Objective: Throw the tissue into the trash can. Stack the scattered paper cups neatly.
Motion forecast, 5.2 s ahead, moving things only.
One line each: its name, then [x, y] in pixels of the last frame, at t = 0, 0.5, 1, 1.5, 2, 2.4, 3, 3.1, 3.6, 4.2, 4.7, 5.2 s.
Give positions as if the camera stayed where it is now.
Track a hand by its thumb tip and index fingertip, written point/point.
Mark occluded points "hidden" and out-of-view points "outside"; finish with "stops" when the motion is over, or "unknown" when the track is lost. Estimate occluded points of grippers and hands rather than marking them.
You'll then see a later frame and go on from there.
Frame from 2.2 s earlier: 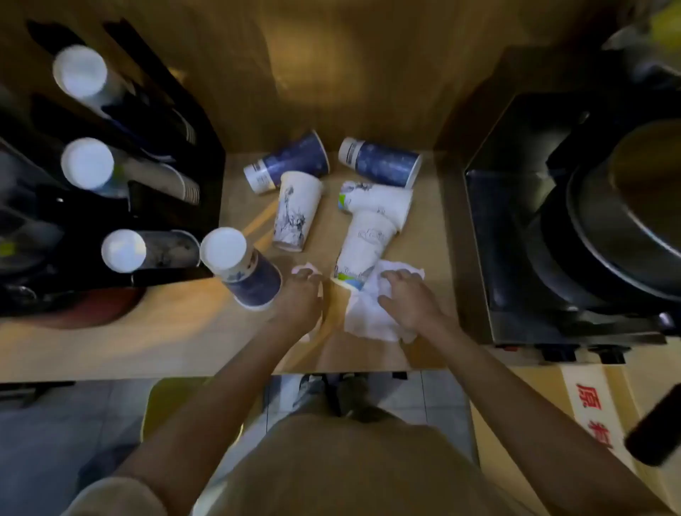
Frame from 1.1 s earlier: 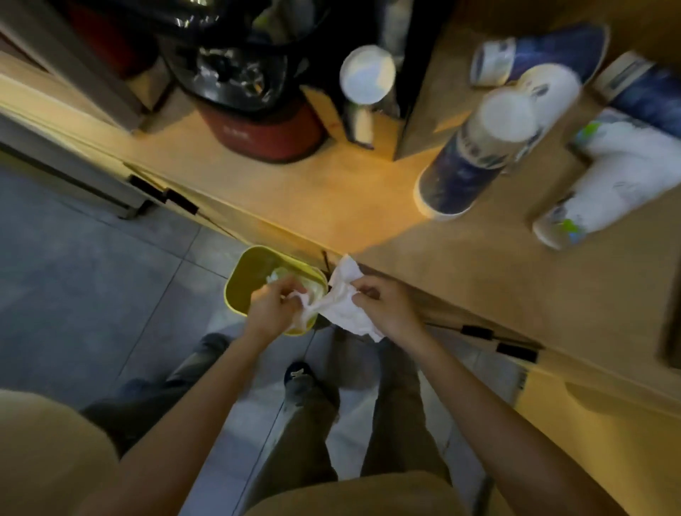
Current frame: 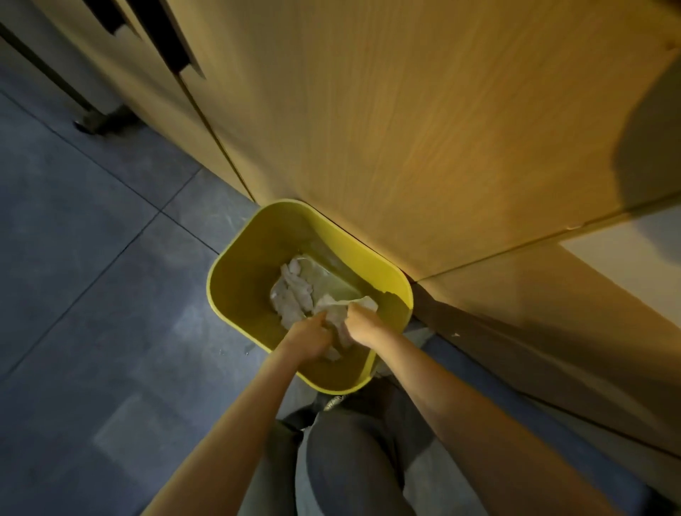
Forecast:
large white tissue: [343, 316] [351, 330] [351, 330] hidden hidden hidden hidden hidden hidden hidden hidden hidden
left hand: [327, 330]/[321, 306] [359, 274]/[360, 289] unknown
right hand: [351, 317]/[352, 312] [388, 235]/[388, 270] unknown

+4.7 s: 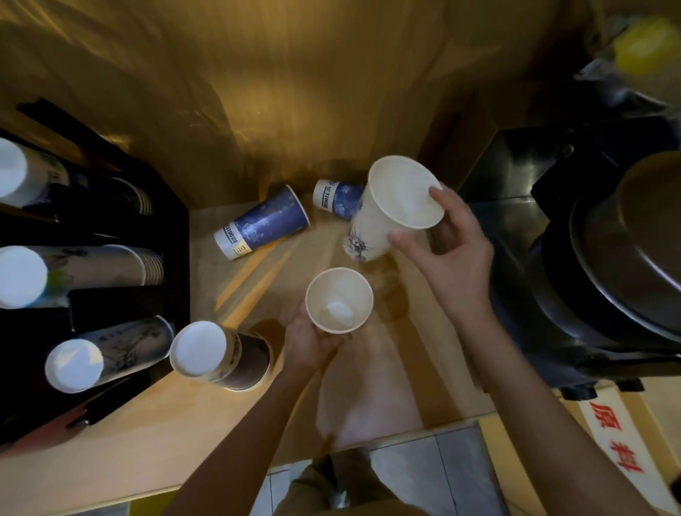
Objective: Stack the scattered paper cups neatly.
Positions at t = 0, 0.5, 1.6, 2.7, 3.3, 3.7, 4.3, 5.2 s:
white printed paper cup: [339, 305] [335, 322] [432, 283] [439, 286] stops
white printed paper cup: [392, 207] [335, 289] [441, 270] [453, 272] stops
blue paper cup: [263, 222] [263, 222] [263, 222] [251, 223] [265, 223] [300, 212] [341, 276] [336, 309]
blue paper cup: [340, 199] [340, 199] [340, 199] [340, 199] [360, 199] [380, 159] [393, 161] [340, 291]
left hand: [352, 335]/[320, 306] [355, 334]/[324, 301] [458, 311]/[418, 253] [306, 205]/[299, 187] [281, 227]/[263, 192] [315, 217]/[285, 181] [357, 312]/[322, 256] [355, 332]/[317, 290]
right hand: [392, 233]/[430, 188] [341, 323]/[356, 253] [436, 303]/[465, 252] [375, 193]/[369, 205] [376, 180]/[370, 197] [377, 142]/[407, 156] [375, 186]/[451, 103] [346, 322]/[368, 267]

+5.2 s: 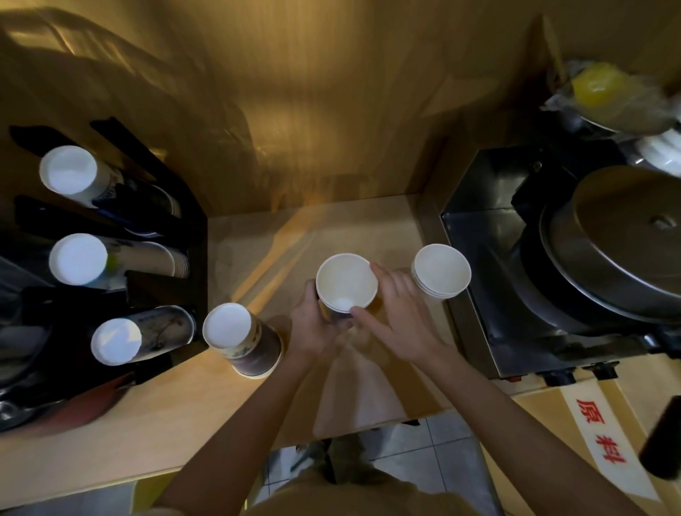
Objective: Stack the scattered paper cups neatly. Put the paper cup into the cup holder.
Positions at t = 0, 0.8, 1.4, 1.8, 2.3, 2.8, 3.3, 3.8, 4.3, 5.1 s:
blue paper cup with white base: [243, 339] [243, 339] [247, 323] [283, 220] [276, 156] [297, 265] [352, 317] [401, 328] [400, 344] [412, 338]
white printed paper cup: hidden hidden hidden hidden [240, 88] [292, 168] [382, 206] [495, 216] [437, 260] [444, 249]
white printed paper cup: hidden hidden hidden hidden hidden hidden hidden [420, 249] [415, 269] [427, 261]
left hand: [360, 321]/[325, 285] [211, 389]/[194, 327] [248, 362]/[233, 344] [254, 258]/[185, 201] [307, 157]/[206, 94] [336, 234]/[275, 163] [388, 287]/[360, 237] [437, 296]/[403, 257] [433, 315]/[400, 274] [447, 312]/[422, 266]
right hand: [353, 304]/[371, 262] [237, 339]/[224, 285] [228, 319]/[232, 270] [333, 182]/[324, 186] [320, 178]/[281, 205] [282, 157]/[294, 136] [369, 174]/[380, 153] [472, 214]/[550, 153] [418, 281]/[459, 238] [409, 266]/[426, 226]

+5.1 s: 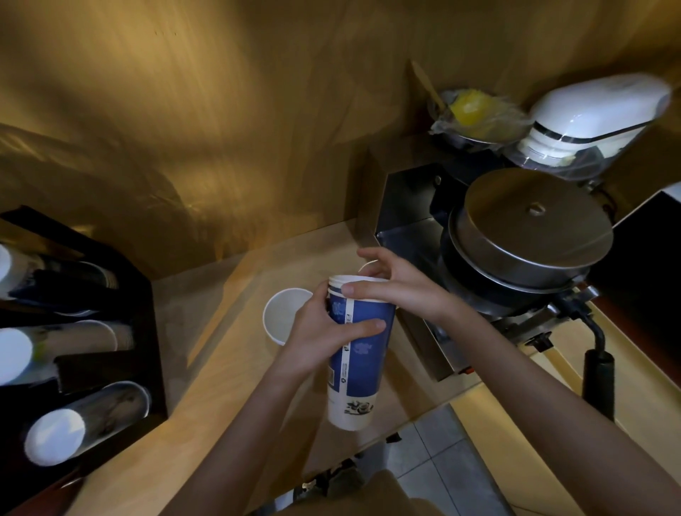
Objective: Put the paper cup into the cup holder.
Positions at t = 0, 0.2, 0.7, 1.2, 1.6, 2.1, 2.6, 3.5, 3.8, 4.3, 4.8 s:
blue paper cup: [288, 318] [288, 318] [288, 318] [288, 318] [288, 318] [288, 318] [293, 330] [300, 349] [301, 336] [220, 269] [47, 169]
blue paper cup with white base: [359, 354] [361, 355] [357, 374] [343, 374] [334, 367] [315, 369] [305, 336] [295, 327] [296, 329] hidden hidden
blue paper cup: hidden hidden [358, 300] [339, 300] [327, 292] [323, 259] [317, 244] [294, 312] [294, 317] [247, 286] hidden
white printed paper cup: [356, 281] [358, 281] [397, 233] [379, 278] [384, 280] stops
left hand: [382, 323]/[355, 286] [383, 326]/[361, 287] [368, 336]/[355, 306] [352, 331]/[332, 296] [347, 326]/[324, 284] [325, 316]/[334, 300] [322, 311]/[313, 263] [318, 344]/[268, 285] [322, 353]/[272, 293] [248, 320]/[219, 243] outside
right hand: [338, 290]/[353, 250] [343, 289]/[355, 252] [403, 201]/[428, 167] [364, 293]/[388, 249] [323, 291]/[325, 257] [317, 244]/[315, 244] [307, 235]/[320, 203] [274, 337]/[301, 279] [290, 318]/[298, 285] [263, 252]/[238, 303] outside/[1, 232]

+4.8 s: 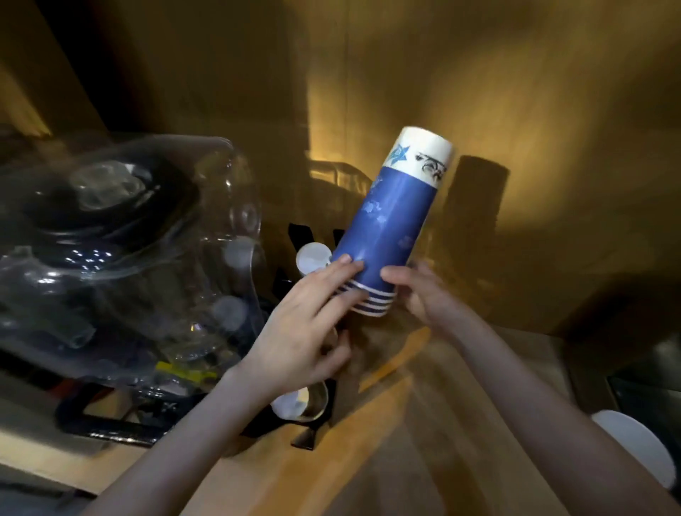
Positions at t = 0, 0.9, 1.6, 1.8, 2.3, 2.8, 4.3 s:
white printed paper cup: [630, 452] [630, 452] [630, 452] [630, 452] [630, 452] [610, 475] [308, 335]
blue paper cup: [394, 218] [324, 253] [319, 261] stops
white printed paper cup: [636, 447] [636, 447] [636, 447] [636, 447] [636, 447] [612, 440] hidden
left hand: [343, 328]/[363, 285] [328, 257]/[299, 215] [342, 256]/[335, 227] [412, 282]/[401, 285] [567, 440]/[557, 397] [588, 445]/[579, 458] [305, 413]/[277, 322]
right hand: [370, 282]/[361, 253] [301, 274]/[328, 241] [348, 272]/[356, 250] [415, 294]/[422, 283] [660, 421]/[659, 404] [654, 465]/[632, 455] [282, 420]/[301, 325]

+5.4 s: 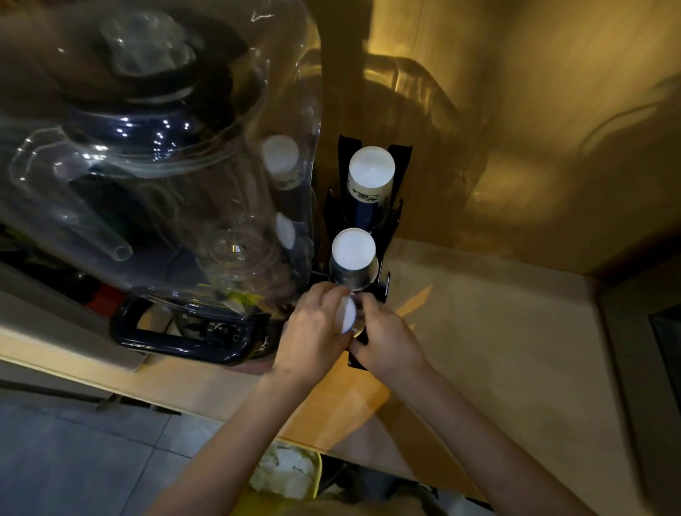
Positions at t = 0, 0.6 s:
left hand: [347, 330]/[344, 288] [372, 316]/[354, 290]
right hand: [347, 334]/[350, 297] [374, 308]/[356, 303]

